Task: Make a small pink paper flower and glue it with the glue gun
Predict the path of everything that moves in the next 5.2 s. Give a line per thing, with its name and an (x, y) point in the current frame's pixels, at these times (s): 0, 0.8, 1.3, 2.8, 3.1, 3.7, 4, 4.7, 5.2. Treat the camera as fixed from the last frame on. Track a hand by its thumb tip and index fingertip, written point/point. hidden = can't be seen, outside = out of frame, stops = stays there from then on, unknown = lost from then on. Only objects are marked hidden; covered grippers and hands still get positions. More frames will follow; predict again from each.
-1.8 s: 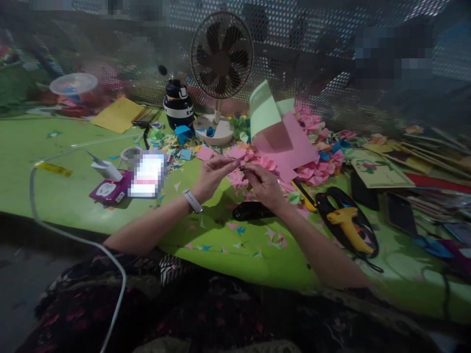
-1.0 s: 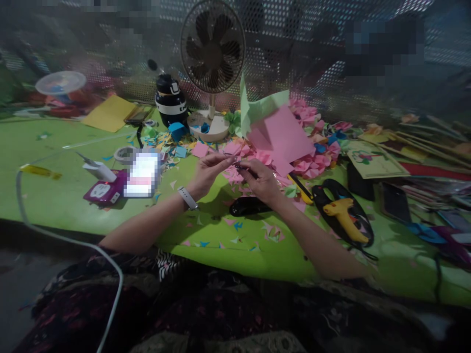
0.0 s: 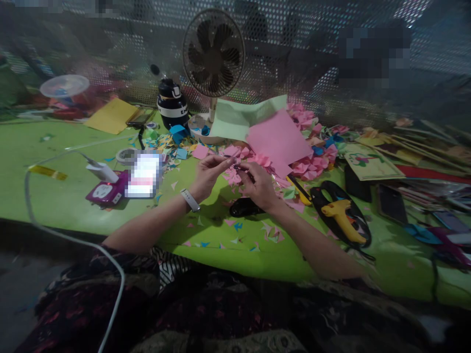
dark blue pen: (247, 173) (248, 172) (243, 178) (244, 182) stops
small pink paper flower: (235, 162) (232, 161) (232, 169) (232, 175) stops
left hand: (235, 161)/(228, 164) (237, 159)/(231, 161) (233, 170)/(230, 167) (232, 177)/(230, 175) stops
right hand: (238, 172)/(234, 167) (240, 171)/(236, 170) (235, 175)/(231, 175) (236, 182)/(230, 181) (236, 183)/(232, 182) (237, 180)/(231, 177) stops

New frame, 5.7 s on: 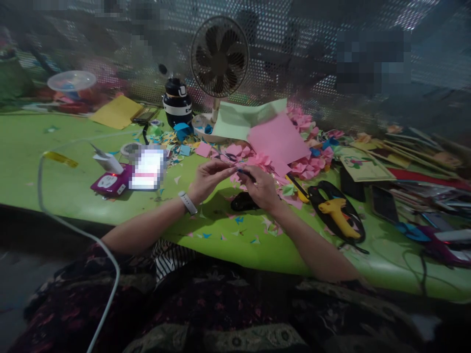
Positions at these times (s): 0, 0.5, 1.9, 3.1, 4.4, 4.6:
dark blue pen: (248, 175) (246, 176) (246, 176) (220, 192) stops
small pink paper flower: (237, 168) (236, 167) (234, 168) (227, 157) (236, 173) (235, 172)
left hand: (236, 170)/(231, 169) (235, 169)/(230, 170) (235, 171)/(231, 171) (228, 160)/(221, 162) (237, 177)/(232, 178) (237, 178)/(231, 179)
right hand: (239, 175)/(235, 171) (236, 178)/(235, 170) (239, 177)/(232, 172) (259, 162)/(255, 161) (244, 174)/(241, 173) (239, 178)/(235, 175)

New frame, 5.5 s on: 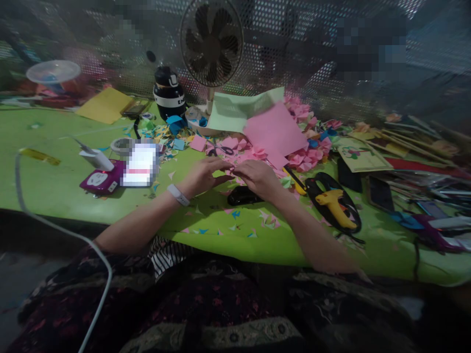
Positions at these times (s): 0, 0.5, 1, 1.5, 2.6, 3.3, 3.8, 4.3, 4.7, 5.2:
small pink paper flower: (231, 170) (234, 170) (232, 169) (231, 168) (218, 149) (216, 150) (220, 156) (226, 158) (231, 164) (235, 160)
pink paper petal piece: hidden hidden hidden hidden hidden (264, 158) (253, 158) (251, 155) (240, 163) hidden
left hand: (232, 177)/(233, 168) (234, 175)/(231, 173) (232, 173)/(229, 170) (232, 172)/(232, 170) (217, 151)/(216, 152) (216, 151)/(216, 155) (221, 158)/(219, 162) (226, 164)/(227, 162) (232, 174)/(235, 165) (231, 170)/(231, 163)
right hand: (236, 173)/(230, 173) (237, 172)/(232, 172) (237, 171)/(232, 170) (236, 172)/(230, 170) (230, 175)/(226, 176) (268, 162)/(264, 163) (256, 164)/(252, 164) (252, 160)/(250, 161) (239, 169)/(243, 172) (240, 164)/(239, 169)

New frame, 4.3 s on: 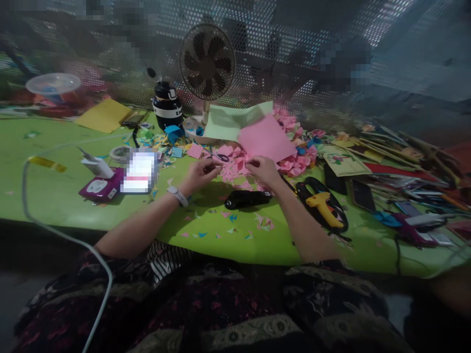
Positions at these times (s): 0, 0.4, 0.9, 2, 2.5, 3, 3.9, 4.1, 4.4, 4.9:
yellow hot glue gun: (321, 202) (321, 202) (321, 202) (321, 202) (321, 202) (322, 202) (299, 167) (278, 167) (247, 167) (248, 169)
pink paper petal piece: (245, 162) (236, 169) hidden hidden hidden hidden hidden hidden hidden hidden
left hand: (223, 170)/(223, 168) (229, 179)/(231, 171) (227, 176)/(227, 169) (220, 167)/(214, 166) (220, 168)/(215, 167) (219, 170)/(215, 167) (221, 167)/(214, 167) (221, 167)/(213, 166) (221, 168)/(214, 167) (222, 169)/(215, 171)
right hand: (247, 167)/(245, 168) (235, 175)/(238, 177) (236, 170)/(235, 174) (282, 144)/(275, 145) (325, 193)/(323, 194) (319, 212)/(324, 208) (286, 178)/(288, 177) unknown

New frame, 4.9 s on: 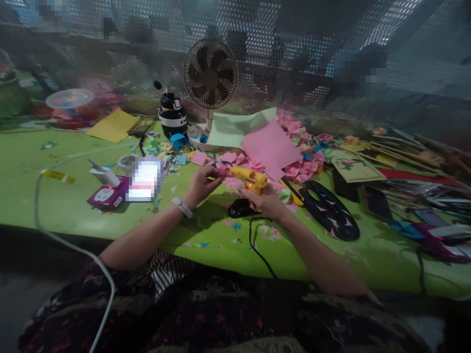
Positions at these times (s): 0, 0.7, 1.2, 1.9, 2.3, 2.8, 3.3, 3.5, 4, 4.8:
yellow hot glue gun: (251, 178) (251, 180) (251, 180) (251, 181) (252, 180) (306, 192) (323, 207) (321, 206) (316, 205) (316, 205)
small pink paper flower: (223, 171) (222, 171) (223, 171) (223, 170) (223, 170) (223, 170) (217, 161) (215, 158) (213, 158) (219, 166)
left hand: (225, 177)/(218, 179) (227, 177)/(219, 179) (226, 178)/(219, 180) (226, 177)/(220, 179) (226, 176)/(220, 178) (223, 177)/(218, 177) (217, 164)/(210, 167) (215, 162)/(209, 165) (214, 162)/(208, 166) (220, 172)/(217, 170)
right hand: (237, 190)/(238, 185) (237, 190)/(236, 186) (237, 190)/(235, 182) (237, 191)/(234, 186) (238, 191)/(236, 183) (298, 200)/(305, 195) (322, 208)/(331, 203) (295, 189)/(295, 190) (233, 189)/(228, 191) (223, 173)/(228, 174)

